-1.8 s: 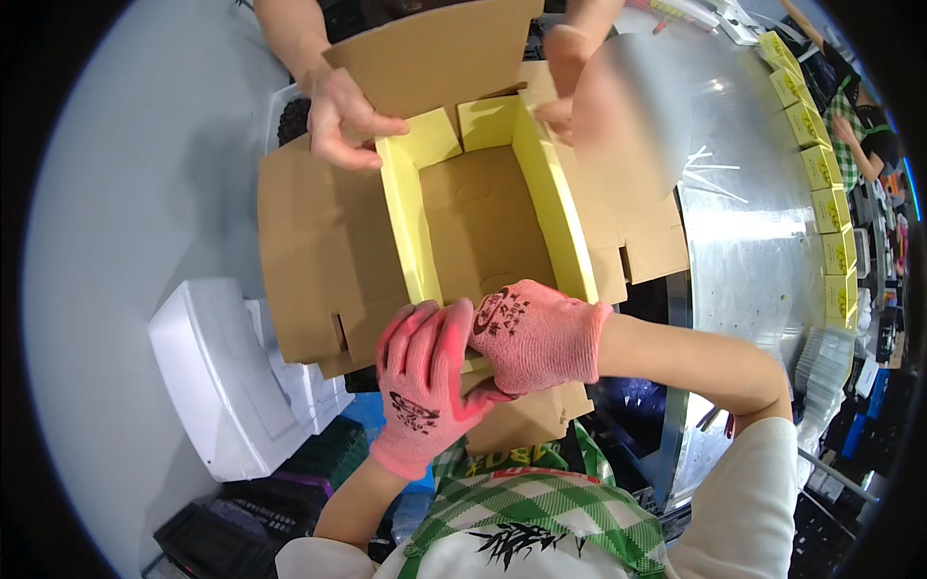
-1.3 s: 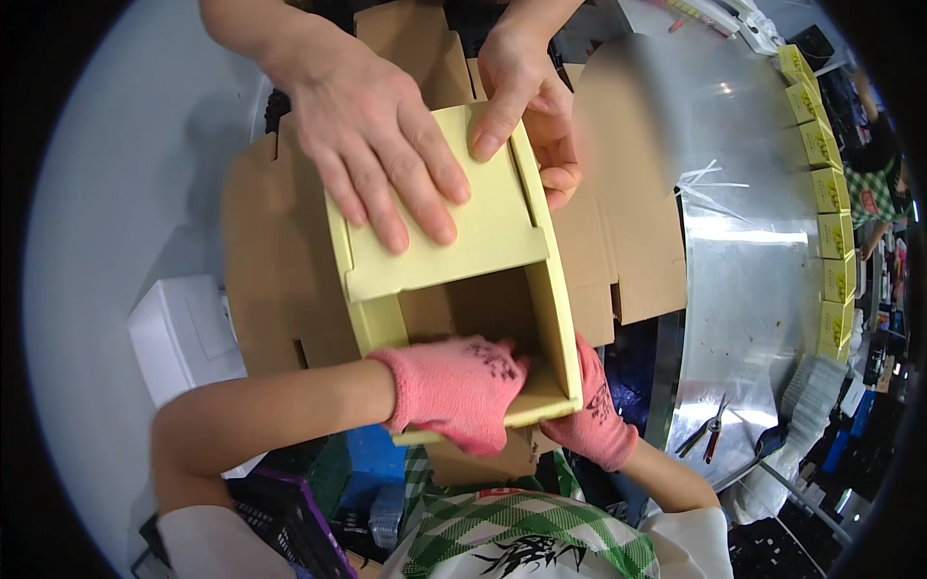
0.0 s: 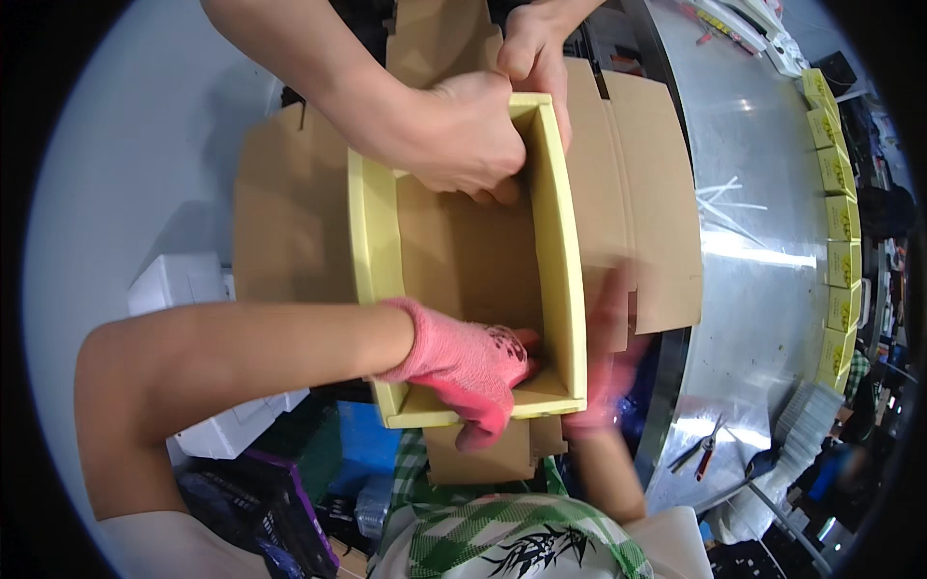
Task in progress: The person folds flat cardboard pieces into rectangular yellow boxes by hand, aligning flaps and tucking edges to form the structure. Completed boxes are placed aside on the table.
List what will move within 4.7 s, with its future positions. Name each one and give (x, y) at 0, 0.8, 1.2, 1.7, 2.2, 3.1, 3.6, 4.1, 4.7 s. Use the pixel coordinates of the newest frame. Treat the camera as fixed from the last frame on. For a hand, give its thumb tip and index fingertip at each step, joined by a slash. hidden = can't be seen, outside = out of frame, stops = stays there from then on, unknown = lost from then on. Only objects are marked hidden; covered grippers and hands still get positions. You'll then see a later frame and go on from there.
yellow cardboard box: (471, 261) (816, 179) stops
yellow cardboard box: (326, 239) (326, 239) (326, 239) (460, 219) (446, 233) (442, 226) (435, 230) (431, 229) (445, 190)
left hand: (452, 433)/(513, 381) (343, 393)/(294, 315) (350, 370)/(330, 339) (276, 282)/(253, 278) (252, 286)/(214, 285) (348, 273)/(301, 253) (401, 377)/(417, 300) (410, 322)/(384, 291) (457, 309)/(423, 282)
right hand: (653, 300)/(647, 250) (636, 316)/(609, 281) (611, 325)/(600, 295) (664, 255)/(697, 238) (667, 260)/(707, 232) (588, 269)/(620, 238) (508, 302)/(489, 273) (556, 347)/(560, 307) (569, 354)/(566, 300)

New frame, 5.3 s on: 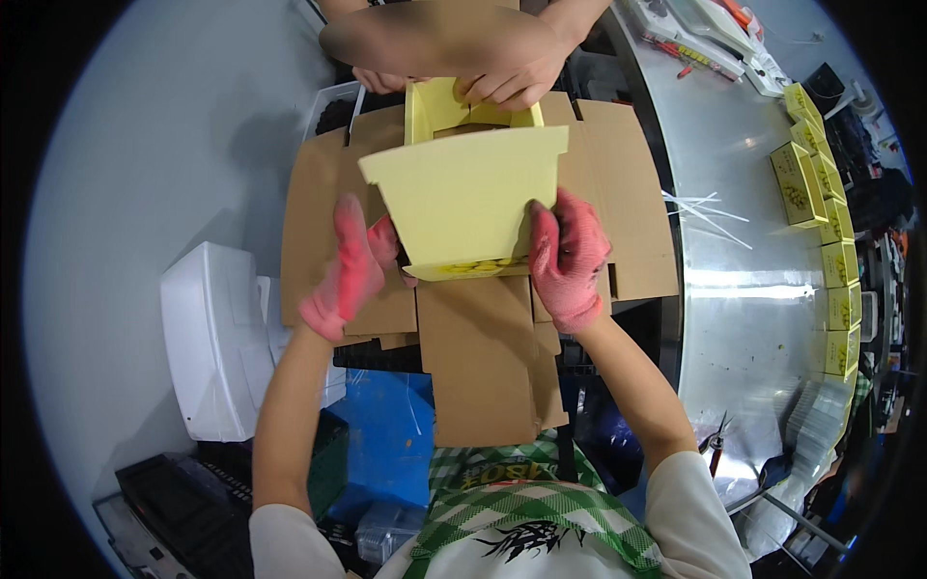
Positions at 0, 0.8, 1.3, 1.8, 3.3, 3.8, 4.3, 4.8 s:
yellow cardboard box: (466, 195) (482, 214) (454, 276) (448, 273) (538, 270) (530, 268) (778, 177) (778, 177)
left hand: (369, 211)/(413, 204) (494, 307)/(502, 249) (506, 348)/(528, 308) (514, 320)/(515, 300) (271, 257)/(299, 209) (297, 259)/(316, 219) (365, 240)/(384, 209) (335, 269)/(305, 240)
right hand: (527, 216)/(535, 186) (531, 301)/(512, 271) (537, 297)/(544, 237) (545, 308)/(540, 231) (516, 314)/(458, 302) (523, 311)/(459, 299) (487, 290)/(439, 233) (672, 225)/(684, 210)

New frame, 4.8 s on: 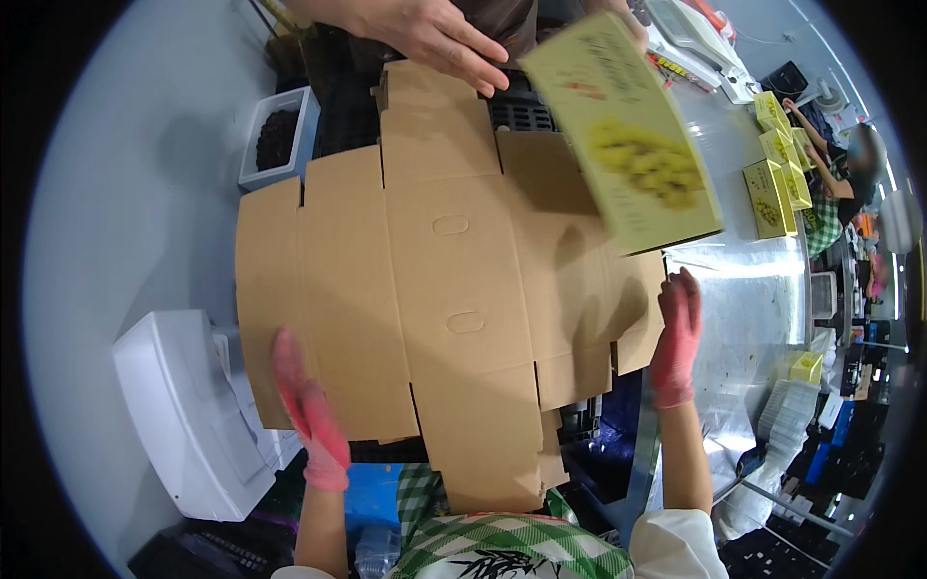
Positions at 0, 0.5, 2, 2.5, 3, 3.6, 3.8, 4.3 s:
yellow cardboard box: (458, 278) (452, 283) (491, 323) (498, 282) (489, 259) (499, 269) (503, 267) (495, 254)
left hand: (319, 375)/(272, 334) (272, 351)/(237, 339) (438, 481)/(459, 417) (494, 382)/(491, 345) (515, 365)/(481, 325) (447, 355)/(436, 297) (483, 352)/(426, 298) (493, 387)/(494, 328)
right hand: (674, 291)/(683, 268) (635, 315)/(666, 295) (593, 397)/(570, 366) (544, 386)/(574, 357) (581, 394)/(581, 369) (570, 329)/(588, 289) (557, 315)/(593, 262) (571, 357)/(559, 336)

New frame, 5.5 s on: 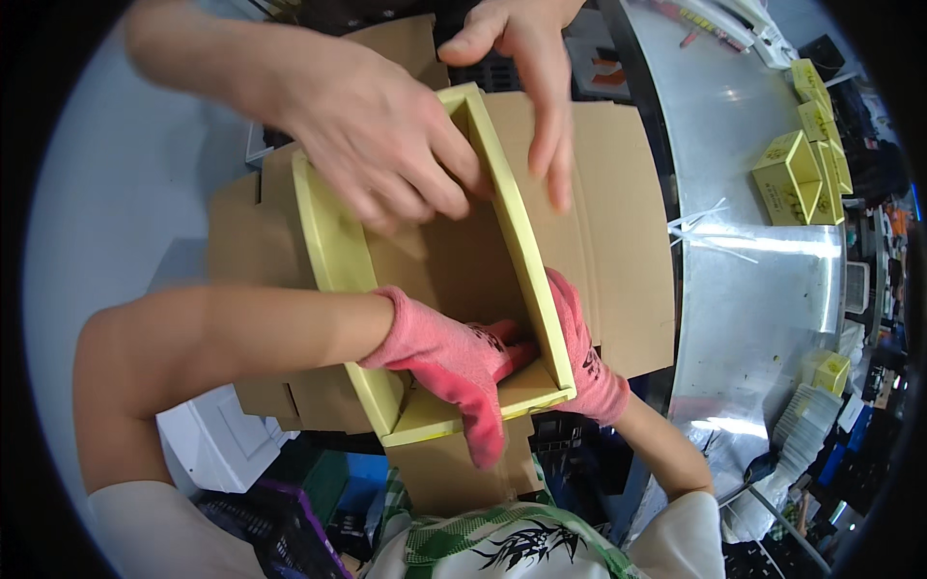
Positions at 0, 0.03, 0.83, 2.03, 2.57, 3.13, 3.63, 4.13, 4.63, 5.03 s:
yellow cardboard box: (437, 263) (446, 264) (542, 260) (771, 94) stops
yellow cardboard box: (594, 239) (594, 239) (594, 239) (594, 239) (417, 297) (414, 307) (417, 330) (408, 352) (414, 282) (408, 263)
left hand: (478, 451)/(526, 375) (479, 446)/(534, 373) (402, 402)/(391, 315) (265, 320)/(222, 292) (245, 344)/(227, 345) (339, 349)/(291, 328) (305, 350)/(270, 298) (336, 484)/(370, 424) (404, 366)/(388, 355) (434, 388)/(411, 356)
right hand: (501, 380)/(531, 273) (506, 377)/(534, 275) (500, 441)/(443, 384) (637, 271)/(640, 248) (644, 310)/(681, 286) (562, 351)/(590, 311) (557, 338)/(587, 291) (544, 439)/(505, 435) (466, 402)/(508, 382) (460, 399)/(460, 373)

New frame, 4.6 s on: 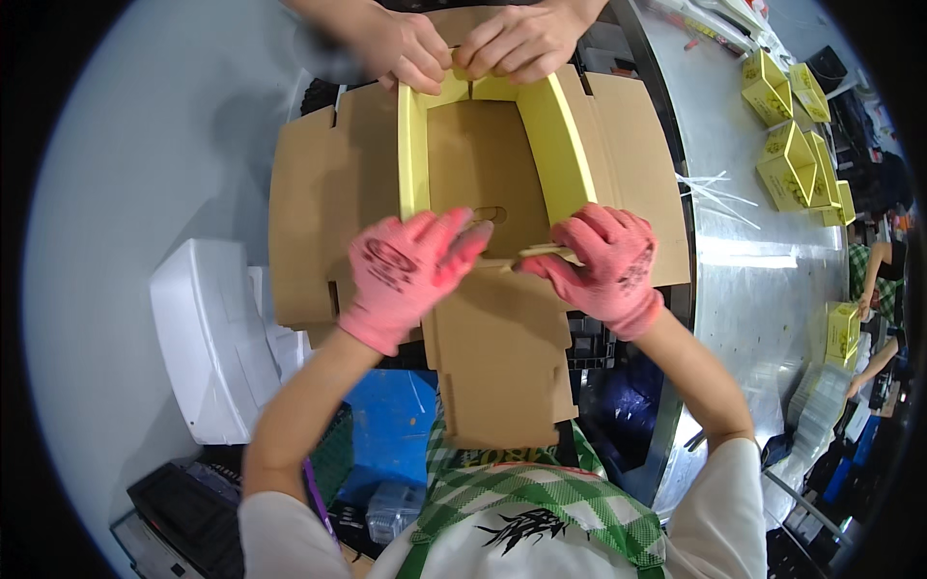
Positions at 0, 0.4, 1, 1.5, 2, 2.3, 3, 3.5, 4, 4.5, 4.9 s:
yellow cardboard box: (485, 171) (490, 150) (483, 152) (491, 146) (492, 143) (492, 168) (474, 181) (478, 157) (508, 191) (513, 189) (508, 160)
left hand: (470, 240)/(461, 219) (492, 270)/(477, 229) (480, 246)/(459, 227) (448, 216)/(428, 159) (504, 255)/(528, 186) (528, 323)/(544, 257) (506, 324)/(555, 279) (537, 278)/(543, 233) (440, 257)/(439, 231) (412, 238)/(474, 236) (419, 204)/(429, 190)
right hand: (525, 273)/(565, 247) (524, 256)/(525, 231) (565, 293)/(561, 251) (553, 223)/(558, 151) (562, 263)/(559, 235) (551, 263)/(590, 186) (542, 268)/(557, 195) (595, 259)/(553, 149) (541, 299)/(489, 272) (517, 279)/(485, 270) (509, 270)/(490, 250)

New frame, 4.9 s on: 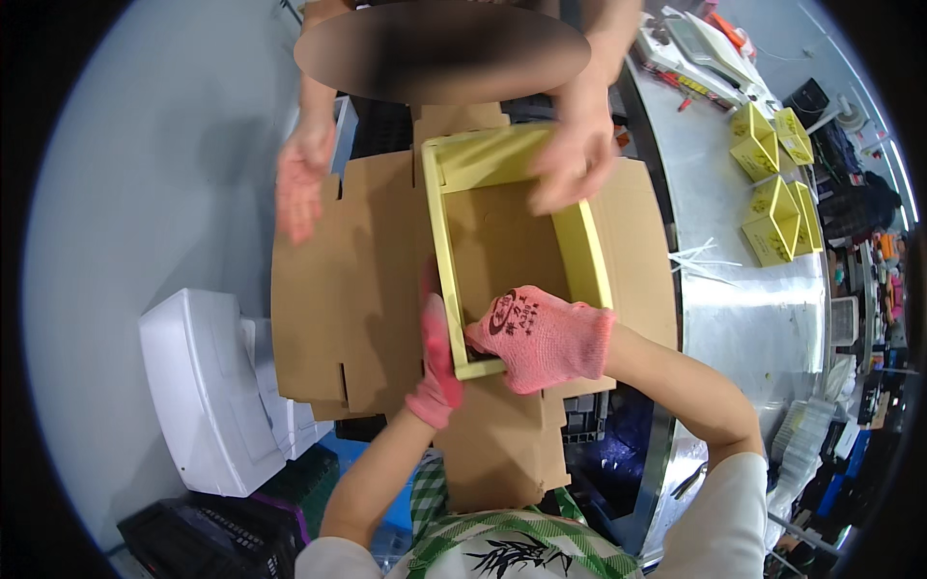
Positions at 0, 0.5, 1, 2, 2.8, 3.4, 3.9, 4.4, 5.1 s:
yellow cardboard box: (514, 249) (753, 183) stops
yellow cardboard box: (384, 275) (384, 275) (480, 306) (487, 308) (501, 276) (502, 262) (526, 258) (515, 256) (496, 258)
left hand: (430, 294)/(437, 276) (294, 319)/(240, 310) (282, 324)/(247, 312) (403, 330)/(359, 277) (499, 344)/(501, 296) (483, 353)/(477, 324) (445, 319)/(448, 278) (503, 341)/(490, 303) (506, 408)/(528, 348)
right hand: (518, 366)/(499, 345) (673, 303)/(712, 288) (654, 321)/(687, 307) (570, 316)/(597, 274) (525, 359)/(564, 326) (571, 418)/(544, 401) (570, 302)/(594, 256) (553, 347)/(547, 285) (531, 374)/(557, 287)

